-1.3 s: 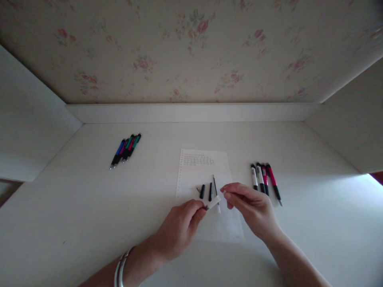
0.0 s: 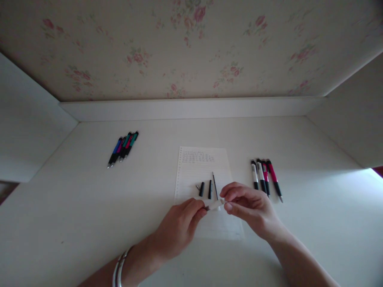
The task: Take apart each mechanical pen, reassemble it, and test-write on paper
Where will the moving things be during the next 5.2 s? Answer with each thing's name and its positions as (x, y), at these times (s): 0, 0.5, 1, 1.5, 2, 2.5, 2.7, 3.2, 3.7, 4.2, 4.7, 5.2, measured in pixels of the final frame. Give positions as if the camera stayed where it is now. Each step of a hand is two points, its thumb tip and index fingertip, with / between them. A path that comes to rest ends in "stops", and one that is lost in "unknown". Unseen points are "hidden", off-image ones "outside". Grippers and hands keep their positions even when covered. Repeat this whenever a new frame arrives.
white pen barrel with black clip: (213, 206) (213, 206) (214, 208) (215, 209) (214, 209) (215, 208) (214, 206) (215, 207) (214, 206) (214, 207) (213, 209) (206, 210)
thin ink refill: (215, 188) (215, 188) (215, 188) (226, 183) (225, 184) (228, 178) (245, 187) (241, 190) (232, 194) (230, 198) (226, 196) (219, 198)
right hand: (223, 205)/(226, 204) (222, 209)/(224, 205) (222, 185)/(222, 187) (224, 190)/(228, 196) (231, 191)/(232, 197) (231, 185)/(227, 172) (245, 187)/(240, 185) (239, 193)/(237, 191) (225, 199)/(221, 201) (229, 198)/(225, 207) (224, 196)/(224, 213) (214, 207)/(208, 208)

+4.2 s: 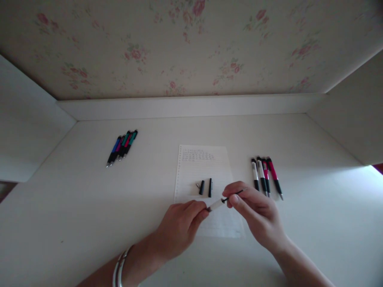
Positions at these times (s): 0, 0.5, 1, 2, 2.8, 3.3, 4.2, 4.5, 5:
white pen barrel with black clip: (214, 206) (213, 207) (206, 209) stops
thin ink refill: (231, 196) (227, 194) (220, 196) (217, 194) (220, 197) (220, 197) (220, 194) (220, 196) (220, 197)
slim black pen tube: (210, 187) (210, 187) (210, 187) (210, 187) (210, 187) (210, 187) (209, 188) (222, 191) (228, 182)
left hand: (206, 211)/(206, 216) (206, 216)/(212, 209) (207, 216)/(207, 218) (205, 213)/(205, 220) (207, 214)/(207, 220) stops
right hand: (230, 196)/(226, 205) (225, 194)/(225, 211) (215, 205)/(208, 206) (223, 185)/(223, 184) (235, 184)/(235, 178) (236, 184)/(236, 180) (215, 192)/(208, 184) (213, 190)/(216, 183) (231, 178)/(226, 172)

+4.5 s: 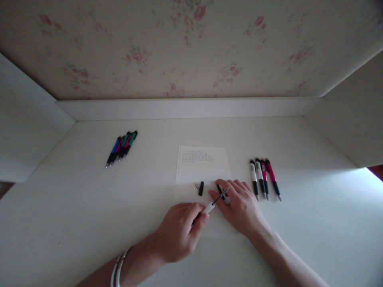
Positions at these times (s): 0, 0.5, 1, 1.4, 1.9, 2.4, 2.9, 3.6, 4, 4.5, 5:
white pen barrel with black clip: (208, 208) (208, 209) (208, 209) (207, 210) (208, 210) (206, 208) (205, 208) (197, 215) stops
slim black pen tube: (221, 192) (228, 182) (234, 183) (234, 182) (226, 188) (220, 196) (219, 197) (211, 207) stops
right hand: (212, 191)/(215, 184) (230, 179)/(226, 173) (239, 180)/(239, 175) (240, 180)/(239, 175) (229, 191)/(237, 165) (219, 196)/(217, 197) (218, 198)/(215, 200) (207, 209)/(210, 214) (209, 209)/(206, 211) (209, 211)/(208, 209) (209, 213)/(206, 205)

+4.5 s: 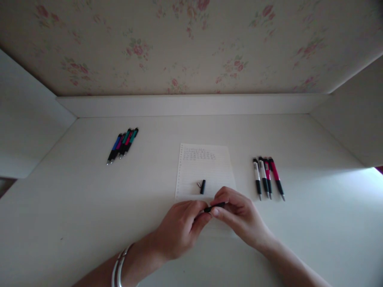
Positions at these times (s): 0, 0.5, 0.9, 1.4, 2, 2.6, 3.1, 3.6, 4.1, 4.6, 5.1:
white pen barrel with black clip: (201, 212) (200, 213) (201, 214) (201, 212) (202, 211) (202, 211) (203, 211) (203, 214) (194, 192) (195, 196) (198, 201)
slim black pen tube: (215, 206) (214, 207) (215, 208) (215, 210) (214, 208) (214, 208) (215, 209) (216, 213) (199, 185) (201, 189) (207, 194)
black rubber pen grip: (203, 187) (203, 187) (203, 187) (203, 187) (203, 187) (203, 187) (203, 187) (203, 187) (203, 187) (211, 187) (223, 180)
left hand: (210, 215)/(212, 215) (211, 216)/(213, 213) (211, 217)/(211, 217) (211, 215)/(212, 215) (210, 215)/(214, 214) (210, 215)/(212, 213) (210, 215)/(214, 213) (211, 219)/(213, 219) (193, 190)/(198, 190) (195, 190)/(195, 207) (203, 198)/(204, 207)
right hand: (211, 210)/(210, 208) (212, 212)/(208, 203) (211, 217)/(210, 207) (211, 214)/(205, 207) (213, 213)/(207, 201) (210, 216)/(207, 207) (211, 214)/(208, 212) (209, 222)/(212, 219) (209, 196)/(203, 185) (212, 191)/(206, 184) (223, 185)/(221, 177)

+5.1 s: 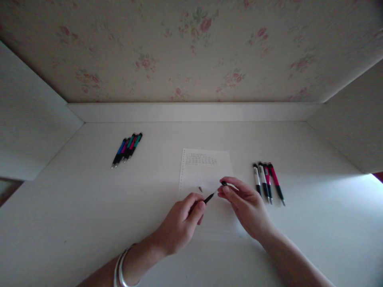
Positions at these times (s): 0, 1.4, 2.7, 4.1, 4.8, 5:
black rubber pen grip: (224, 184) (223, 195) (206, 197) (211, 202) stops
silver cone pen tip: (200, 189) (200, 189) (211, 187) (219, 195) (219, 201) (218, 199)
right hand: (224, 189)/(222, 181) (223, 197)/(222, 179) (213, 190)/(211, 187) (222, 196)/(222, 188) (218, 205)/(217, 176) (220, 197)/(219, 174)

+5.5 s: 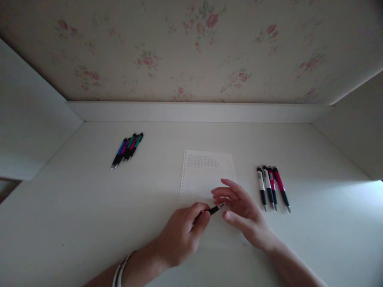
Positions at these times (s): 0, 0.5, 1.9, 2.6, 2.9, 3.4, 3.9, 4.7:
white pen barrel with black clip: (202, 214) (205, 215) (214, 214) (211, 208) (222, 205) (264, 198) (232, 164) (226, 166)
black rubber pen grip: (214, 210) (214, 212) (223, 206) (217, 196) (229, 184) (228, 184) (210, 167) hidden
silver cone pen tip: (221, 206) (221, 207) hidden (222, 186) (234, 173) (215, 180) hidden hidden
left hand: (209, 213)/(212, 220) (208, 213)/(210, 226) (212, 219)/(208, 233) (209, 212)/(208, 230) (204, 216)/(210, 213) (212, 233)/(221, 226) (213, 236)/(220, 230) (213, 235)/(215, 232)
right hand: (224, 213)/(222, 182) (219, 212)/(220, 187) (230, 199)/(226, 199) (215, 196)/(211, 178) (233, 185)/(228, 177) (233, 172)/(225, 188) (207, 158)/(207, 163) (207, 165)/(207, 171)

